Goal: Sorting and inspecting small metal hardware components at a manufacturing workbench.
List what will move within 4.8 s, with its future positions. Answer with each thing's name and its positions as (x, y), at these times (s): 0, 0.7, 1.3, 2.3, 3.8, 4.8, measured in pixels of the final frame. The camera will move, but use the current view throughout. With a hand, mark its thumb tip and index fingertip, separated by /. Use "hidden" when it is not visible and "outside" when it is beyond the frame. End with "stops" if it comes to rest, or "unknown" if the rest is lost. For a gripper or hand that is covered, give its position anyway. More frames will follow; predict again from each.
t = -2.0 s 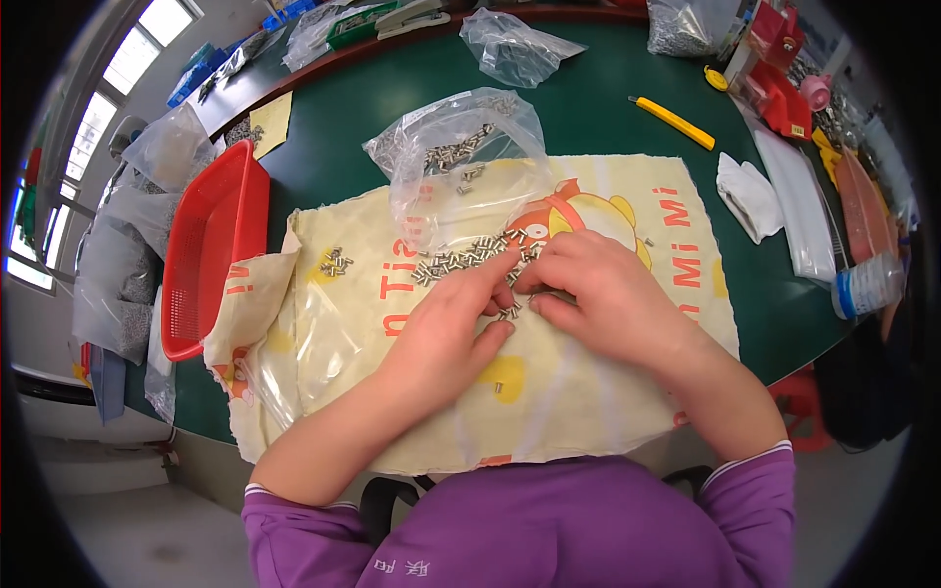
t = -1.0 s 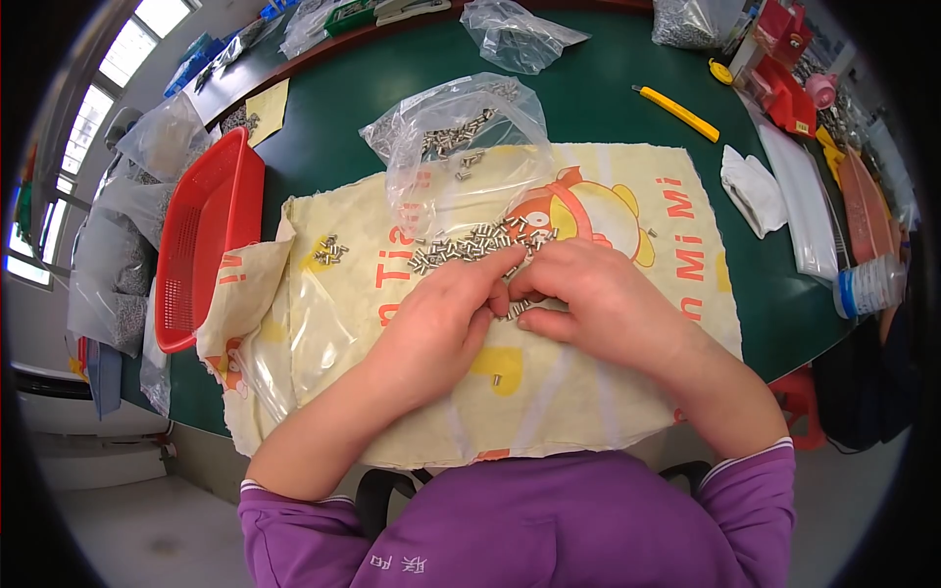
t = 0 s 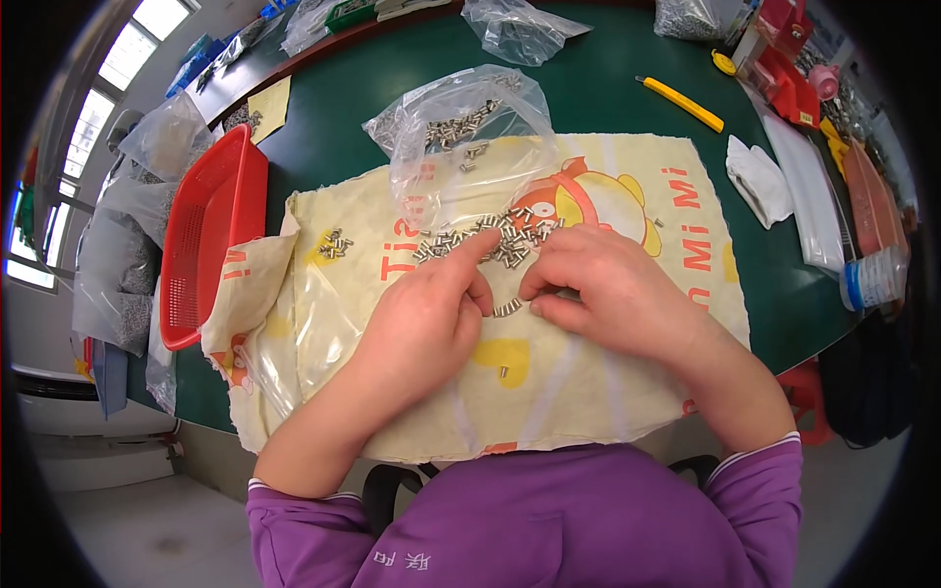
bunch of small metal sleeves: (507, 307) (518, 301) (516, 306) (518, 316) (525, 314) (473, 270)
left hand: (458, 302)/(493, 236) (487, 307)/(502, 242) (508, 319)/(510, 250) (502, 328)/(509, 252) (522, 337)/(537, 296) (457, 258)/(477, 244)
right hand: (544, 305)/(542, 297) (542, 295)/(533, 281) (537, 304)/(538, 292) (547, 312)/(537, 305) (557, 259)/(545, 247) (554, 258)/(548, 248)

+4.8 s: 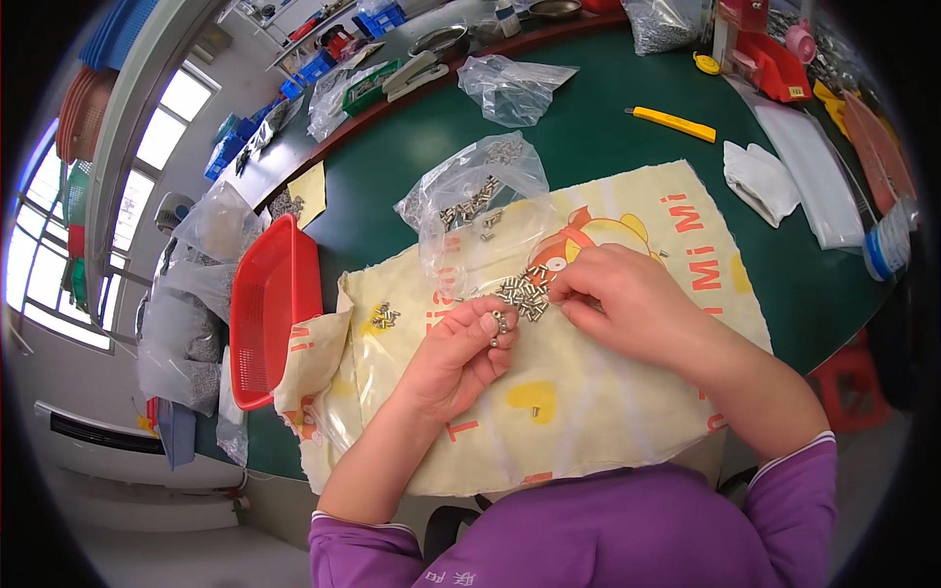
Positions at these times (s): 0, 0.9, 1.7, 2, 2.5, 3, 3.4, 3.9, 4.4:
bunch of small metal sleeves: (498, 326) (482, 312) (408, 316) (390, 317) hidden hidden hidden hidden hidden
left hand: (484, 318)/(500, 303) (467, 305)/(480, 292) (400, 283)/(401, 274) (379, 313)/(381, 302) (517, 338)/(521, 284) (540, 357)/(542, 286) (540, 352)/(542, 282) (527, 352)/(539, 286) (523, 357)/(546, 299)
right hand: (570, 304)/(564, 296) (570, 306)/(564, 298) (573, 306)/(567, 297) (571, 304)/(565, 295) (557, 323)/(545, 311) (571, 328)/(565, 319) (571, 337)/(565, 332) stops

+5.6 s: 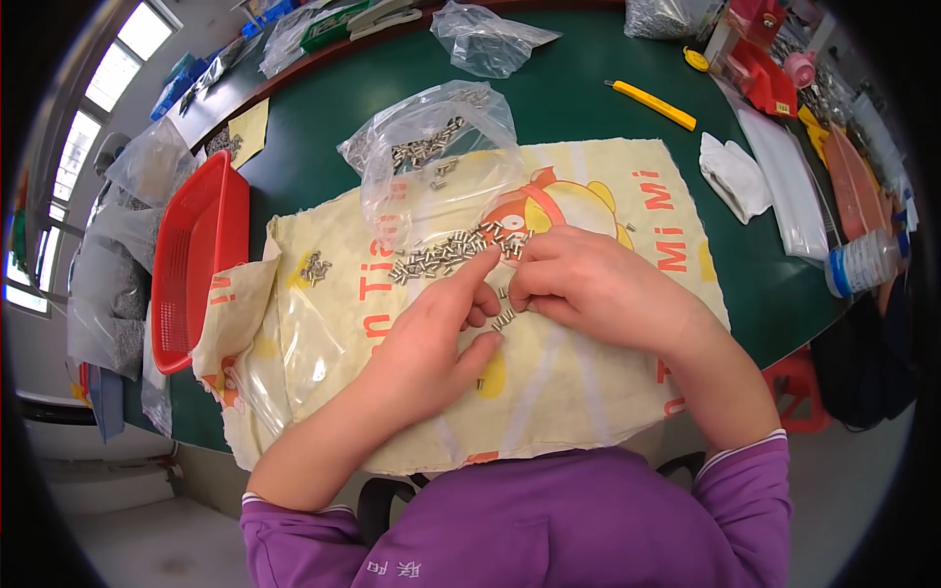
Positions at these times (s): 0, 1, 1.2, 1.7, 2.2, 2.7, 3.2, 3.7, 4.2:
left hand: (486, 337)/(496, 254) (447, 322)/(463, 247) (445, 320)/(461, 245) (454, 318)/(481, 249) (474, 327)/(488, 244) (494, 337)/(492, 256) (494, 344)/(497, 263) (492, 347)/(493, 258) (466, 340)/(487, 253)
right hand: (532, 304)/(530, 301) (532, 305)/(516, 301) (525, 311)/(514, 306) (533, 301)/(522, 296) (535, 310)/(519, 303) (525, 323)/(526, 310) (530, 329)/(529, 315) stops

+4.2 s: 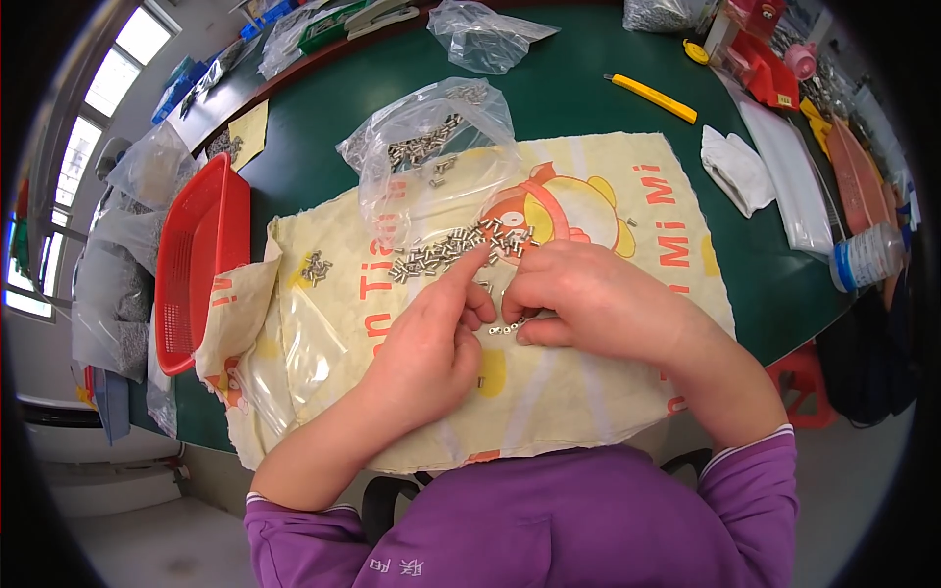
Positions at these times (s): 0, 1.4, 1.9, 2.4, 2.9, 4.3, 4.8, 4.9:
bunch of small metal sleeves: (504, 328) hidden (455, 290) (435, 279) (427, 266) (403, 251) (410, 241) (414, 241)
left hand: (467, 338)/(485, 251) (498, 344)/(516, 327) (442, 281)/(451, 266) (416, 276)/(423, 259) (415, 266)/(417, 248) (388, 250)/(390, 231) (393, 239)/(394, 221) (396, 241)/(397, 223)
right hand: (530, 329)/(530, 315) (529, 259)/(522, 249) (526, 262)/(520, 250) (529, 266)/(528, 255) (530, 268)/(526, 259) (519, 290)/(509, 273) stops

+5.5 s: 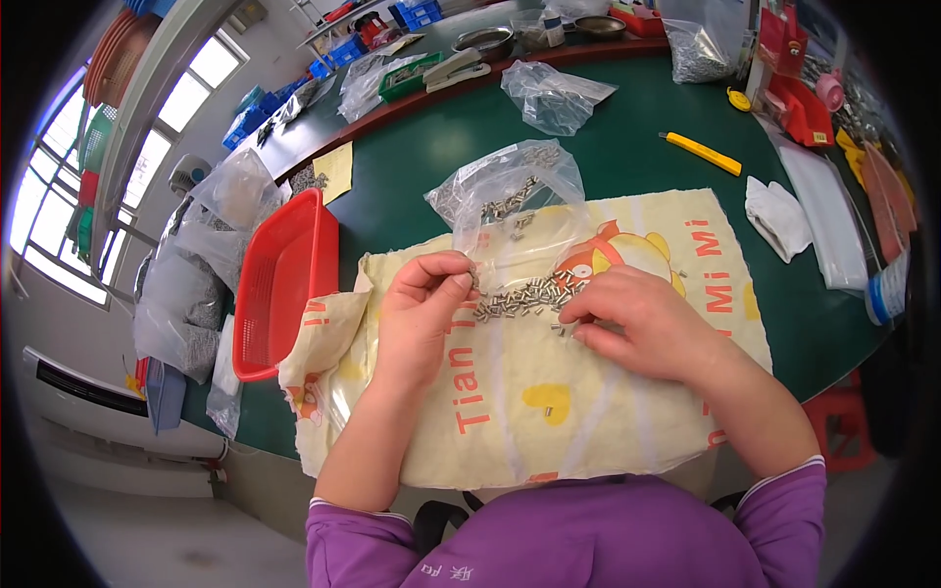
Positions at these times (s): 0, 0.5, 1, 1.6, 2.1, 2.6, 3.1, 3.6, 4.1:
bunch of small metal sleeves: (473, 282) (405, 290) hidden hidden hidden hidden hidden hidden hidden
small pile of metal sleeves: (405, 302) (405, 302) (405, 302) (401, 304) (399, 305) (398, 312) (394, 316) stops
left hand: (459, 277)/(459, 263) (395, 286)/(401, 278) (390, 239)/(390, 236) (434, 327)/(433, 318) (400, 371)/(386, 346) (412, 340)/(378, 297) (390, 338)/(366, 300) (392, 339)/(367, 299) (416, 355)/(406, 304)
right hand: (583, 334)/(575, 322) (585, 334)/(575, 321) (562, 411)/(555, 399) (489, 327)/(479, 315) (445, 296)/(437, 291) (433, 308)/(423, 302) (438, 337)/(433, 331) (429, 324)/(414, 323) (444, 317)/(435, 316)

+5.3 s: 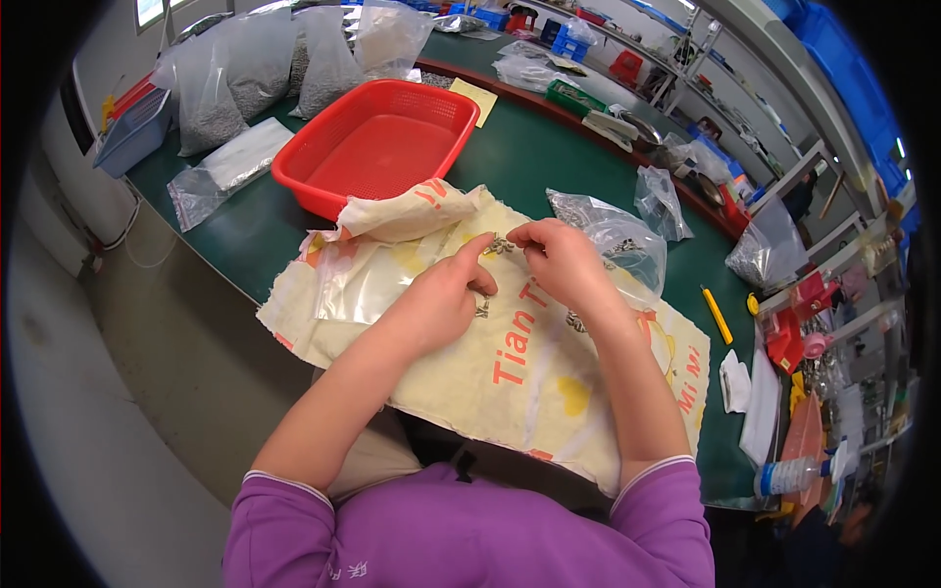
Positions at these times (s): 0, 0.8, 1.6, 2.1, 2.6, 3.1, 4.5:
right hand: (527, 259)/(510, 249) (511, 254)/(515, 247) (509, 255)/(505, 249) (504, 258)/(504, 253) (509, 253)/(508, 245) (511, 267)/(510, 259) (511, 245)/(504, 233)

